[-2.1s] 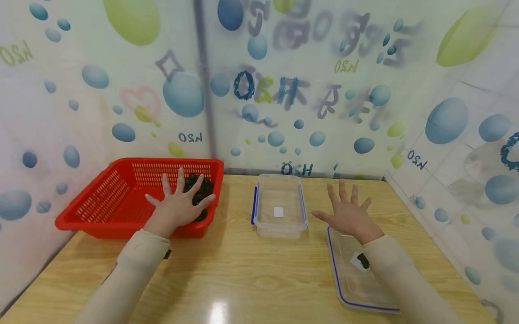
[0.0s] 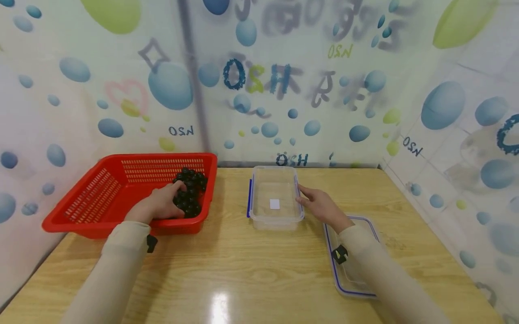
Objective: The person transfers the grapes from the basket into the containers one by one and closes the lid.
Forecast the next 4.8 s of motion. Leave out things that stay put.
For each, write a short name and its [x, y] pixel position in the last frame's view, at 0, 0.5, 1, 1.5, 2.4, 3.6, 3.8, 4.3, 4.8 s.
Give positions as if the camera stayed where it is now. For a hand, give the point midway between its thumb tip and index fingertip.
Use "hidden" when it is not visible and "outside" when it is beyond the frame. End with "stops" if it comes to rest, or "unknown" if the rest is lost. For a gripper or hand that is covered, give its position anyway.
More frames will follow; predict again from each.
bunch of dark grapes: [186, 199] [177, 193] [209, 170] [271, 170] [282, 177] [280, 188] stops
left hand: [182, 203] [174, 187] [207, 160] [265, 165] [280, 172] [286, 186] [285, 186] [286, 186] [278, 169]

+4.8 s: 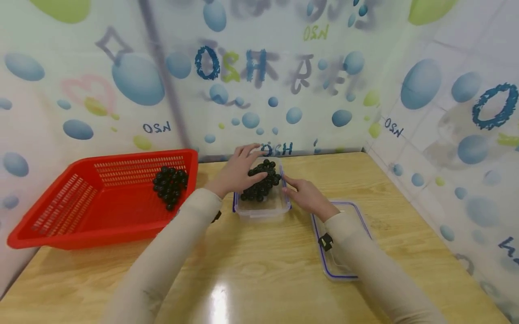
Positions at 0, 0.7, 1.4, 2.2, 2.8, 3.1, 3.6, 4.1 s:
bunch of dark grapes: [170, 186] [170, 186] [171, 186] [170, 191] [164, 173] [172, 156] [237, 167] [263, 183]
left hand: [260, 162] [166, 166] [170, 179] [172, 185] [159, 168] [167, 151] [231, 164] [257, 178]

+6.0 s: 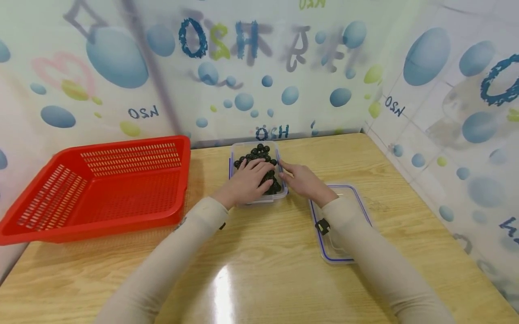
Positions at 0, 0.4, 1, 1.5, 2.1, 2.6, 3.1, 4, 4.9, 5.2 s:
bunch of dark grapes: [264, 181] [264, 181] [264, 180] [253, 183] [253, 183] [253, 183] [253, 183] [253, 183] hidden hidden
clear lid with blue seal: [342, 222] [342, 222] [342, 222] [344, 222] [338, 205] [284, 158] [252, 158] [260, 139] [257, 165] [256, 166]
left hand: [270, 174] [269, 171] [273, 165] [310, 225] [301, 199] [251, 153] [217, 153] [221, 136] [230, 159] [230, 161]
right hand: [275, 167] [275, 167] [291, 165] [365, 213] [360, 202] [311, 156] [273, 151] [286, 130] [275, 157] [274, 159]

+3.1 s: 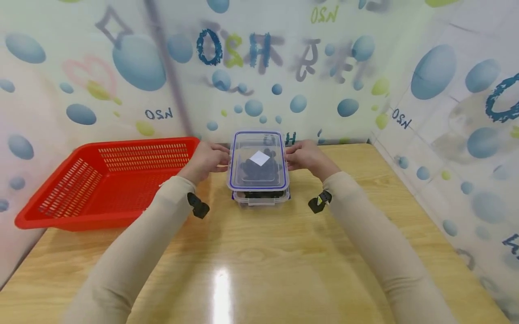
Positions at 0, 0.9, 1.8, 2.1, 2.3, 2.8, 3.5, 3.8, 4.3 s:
clear lid with blue seal: [259, 161] [267, 143] [263, 168] stops
left hand: [226, 154] [231, 139] [238, 162] [238, 163] [237, 164] [230, 167] stops
right hand: [280, 156] [293, 135] [281, 162] [280, 164] [280, 165] [285, 167] [280, 168] stops

